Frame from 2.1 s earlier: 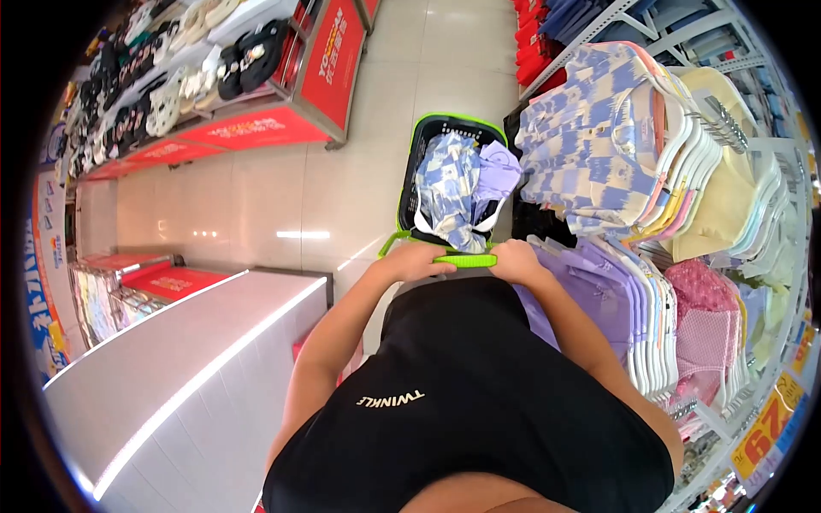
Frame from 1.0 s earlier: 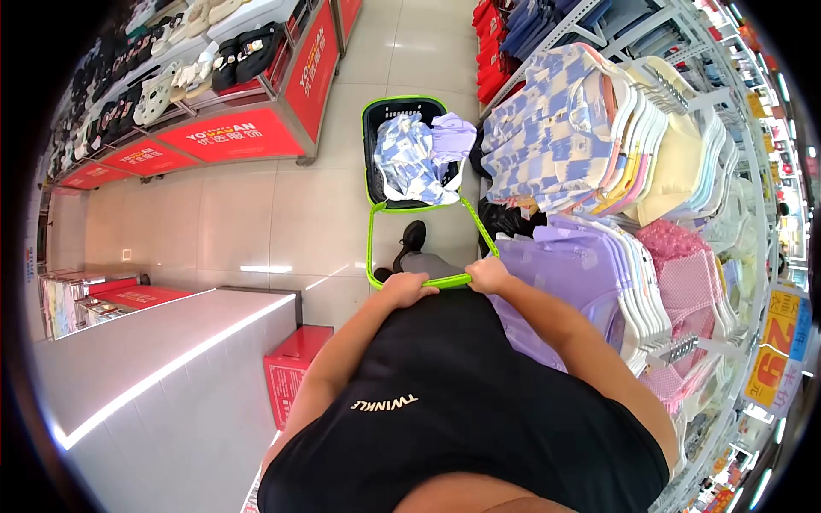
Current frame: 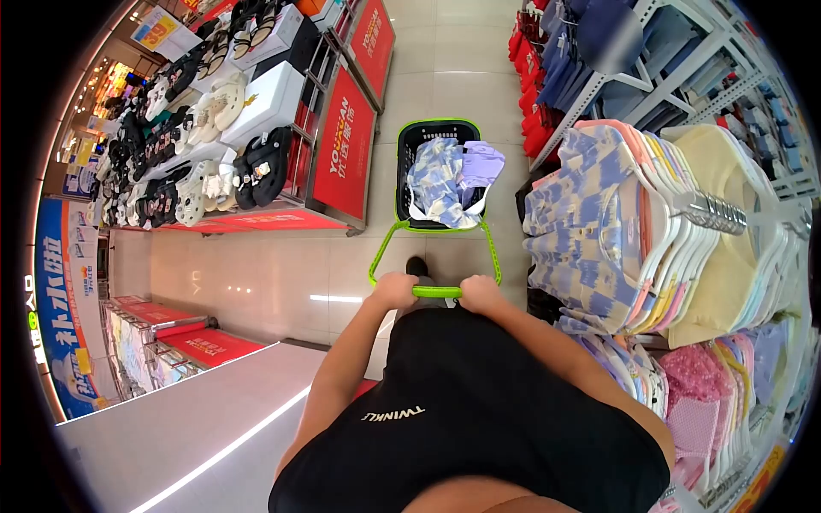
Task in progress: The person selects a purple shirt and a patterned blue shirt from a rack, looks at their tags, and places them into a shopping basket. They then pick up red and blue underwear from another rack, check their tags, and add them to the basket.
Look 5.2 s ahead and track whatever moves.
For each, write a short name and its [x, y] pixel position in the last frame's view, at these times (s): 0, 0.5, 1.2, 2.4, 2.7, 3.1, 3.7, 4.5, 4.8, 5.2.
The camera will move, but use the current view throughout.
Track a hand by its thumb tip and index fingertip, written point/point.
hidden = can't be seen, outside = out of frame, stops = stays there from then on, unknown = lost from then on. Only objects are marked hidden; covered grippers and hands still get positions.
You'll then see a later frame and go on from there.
green and black shopping basket: [440, 177] [434, 149] [424, 102] [460, 40] [461, 36] [465, 35] [467, 31] [477, 36] stops
left hand: [413, 295]/[411, 290] [392, 237]/[388, 234] [375, 159]/[376, 157] [454, 43]/[452, 44] [476, 32]/[474, 34] [474, 13]/[473, 16] outside/[464, 2] [484, 37]/[485, 41] [484, 38]/[487, 42] [479, 22]/[481, 25]
right hand: [466, 297]/[470, 295] [444, 245]/[448, 245] [425, 165]/[431, 166] [493, 49]/[493, 49] [512, 29]/[511, 27] [495, 6]/[507, 2] [450, 45]/[451, 49] [452, 89]/[451, 92] [471, 83]/[470, 84] [474, 73]/[474, 75]

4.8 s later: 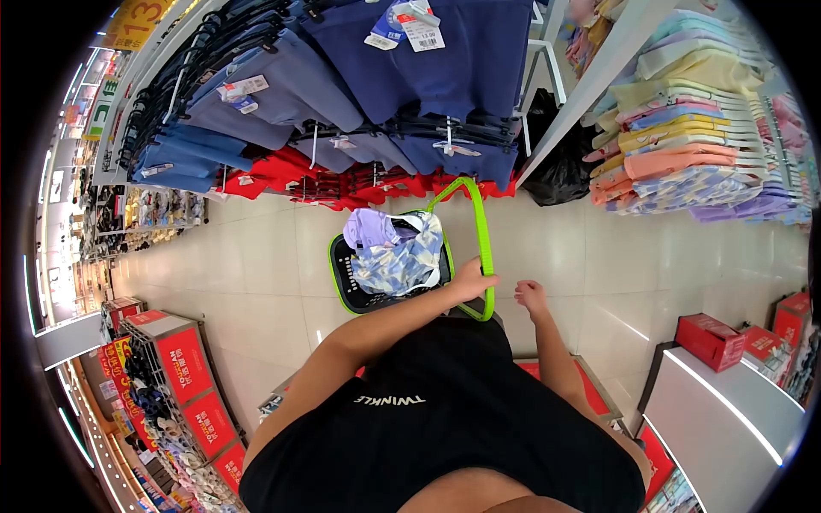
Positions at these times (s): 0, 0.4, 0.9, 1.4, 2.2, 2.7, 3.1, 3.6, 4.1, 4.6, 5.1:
green and black shopping basket: [391, 264] [381, 267] [374, 267] [383, 268] [381, 266] [381, 266] [381, 266] [381, 266] [373, 259] [351, 247] [347, 251]
blue and white patterned shirt: [398, 263] [398, 263] [398, 263] [398, 263] [398, 263] [398, 263] [398, 263] [398, 263] [398, 263] [369, 264] [396, 254]
left hand: [498, 280]/[492, 273] [455, 287]/[452, 281] [323, 304]/[326, 301] [316, 295]/[319, 294] [309, 312]/[311, 316] [307, 307]/[309, 309] [316, 311]/[318, 312] [329, 293]/[323, 287] [328, 277]/[330, 280] [339, 286]/[337, 283] [336, 282]/[334, 278]
right hand: [521, 284]/[517, 284] [501, 280]/[497, 278] [432, 340]/[432, 341] [399, 358]/[399, 357] [390, 338]/[391, 338] [387, 364]/[388, 364] [393, 371]/[395, 371] [442, 305]/[443, 307] [415, 208]/[422, 203] [364, 257]/[360, 252] [393, 247]/[396, 233]

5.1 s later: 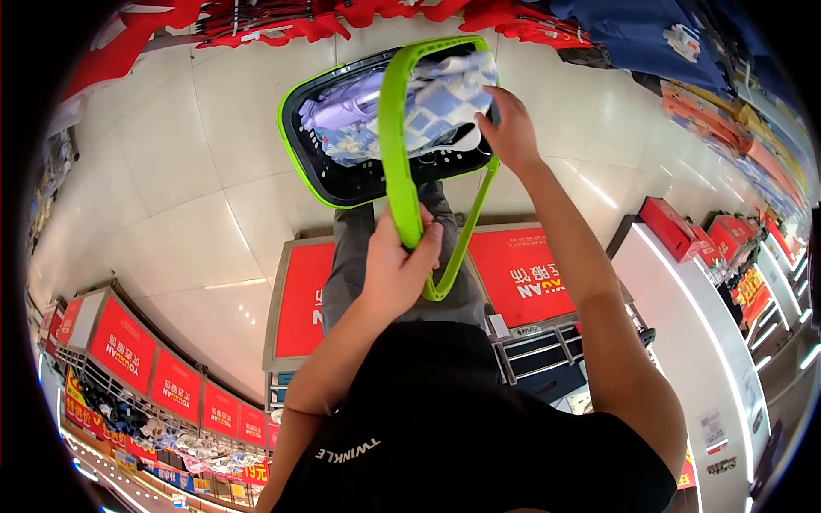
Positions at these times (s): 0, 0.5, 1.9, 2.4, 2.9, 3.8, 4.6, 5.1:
green and black shopping basket: [385, 126] [410, 126] [389, 132] [368, 122] [366, 118] [372, 119] [387, 129] [391, 123]
blue and white patterned shirt: [430, 113] [424, 113] [368, 140] [374, 130] [374, 130] [378, 131] [457, 147] [462, 147]
purple shirt: [349, 103] [349, 103] [349, 103] [325, 103] [323, 102] [347, 99] [366, 146] [366, 137]
left hand: [435, 230]/[427, 220] [440, 233]/[431, 222] [444, 243]/[435, 229] [451, 247]/[439, 229] [446, 246]/[433, 229] [405, 219]/[397, 208] [301, 171]/[292, 167] [303, 163]/[292, 163]
right hand: [481, 117]/[488, 92] [493, 166]/[499, 164] [384, 51]/[393, 38] [352, 87]/[355, 70] [347, 82]/[342, 71] [387, 126]/[392, 123] [436, 191]/[440, 182] [437, 188]/[441, 176]

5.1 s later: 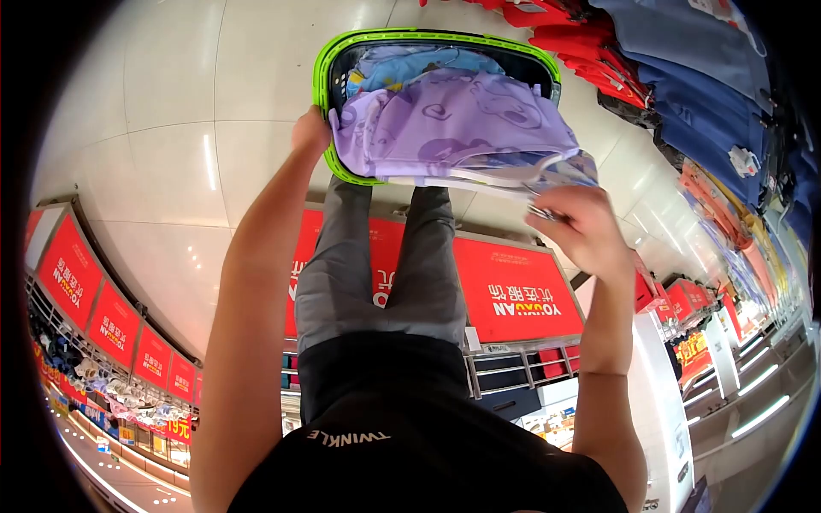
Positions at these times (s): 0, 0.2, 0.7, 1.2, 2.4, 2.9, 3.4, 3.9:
green and black shopping basket: [436, 109] [434, 108] [429, 106] [436, 107] [433, 81] stops
blue and white patterned shirt: [532, 171] [444, 160] [452, 120] stops
purple shirt: [449, 123] [437, 109] [431, 81] stops
left hand: [331, 119]/[317, 115] [330, 120]/[317, 111] [327, 115]/[310, 97] [328, 136]/[326, 123] [368, 277]/[365, 268] [367, 310]/[360, 298] [352, 313]/[345, 303] [289, 285]/[286, 276]
right hand: [535, 219]/[542, 208] [477, 135]/[485, 134] [515, 70]/[534, 57] [528, 208]/[536, 199] [571, 262]/[567, 258] [555, 262]/[551, 259] [555, 217]/[551, 216] [713, 32]/[695, 1]

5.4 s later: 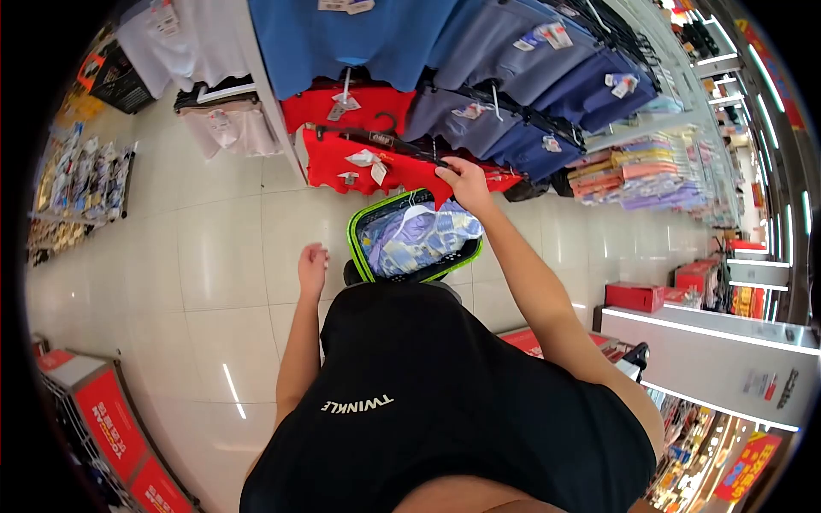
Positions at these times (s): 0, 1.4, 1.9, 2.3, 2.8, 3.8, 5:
red underwear on hanger: [391, 167] [420, 241] [418, 242] [420, 238] [440, 215] [433, 204] [444, 202]
left hand: [322, 251]/[321, 245] [352, 215]/[351, 217] [354, 225]/[353, 216] [354, 215]/[351, 203] [353, 166]/[331, 142] [410, 212]/[435, 209] [376, 190]/[393, 177]
right hand: [438, 173]/[441, 166] [496, 228]/[494, 219] [488, 233]/[485, 225] [495, 227]/[492, 216] [540, 207]/[532, 189] [549, 213]/[540, 200] [576, 206]/[570, 191]

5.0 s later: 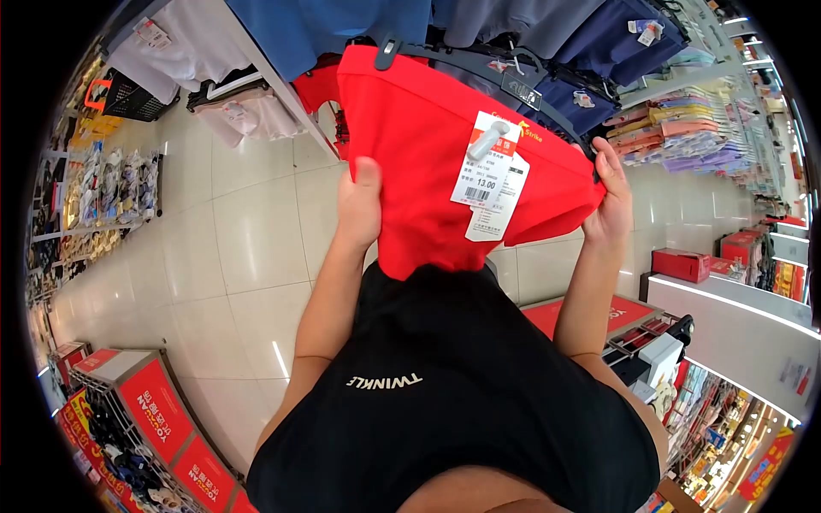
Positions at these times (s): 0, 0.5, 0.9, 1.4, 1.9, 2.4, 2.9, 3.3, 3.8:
red underwear on hanger: [455, 160] [456, 146] [452, 148] [446, 141] [462, 127] [439, 144] [442, 135] [487, 211] [452, 206]
left hand: [370, 153]/[393, 139] [372, 147]/[396, 141] [345, 133]/[369, 117] [319, 144]/[324, 143] [385, 170]/[396, 149] [411, 177]/[442, 168] [428, 178]/[446, 173] [388, 197]/[388, 193] [380, 266]/[382, 271]
right hand: [604, 157]/[596, 141] [601, 156]/[592, 140] [596, 153]/[587, 138] [594, 152]/[584, 139] [583, 152]/[572, 140] [563, 147]/[551, 136] [558, 139]/[548, 131] [504, 186]/[501, 177] [492, 182]/[492, 170]

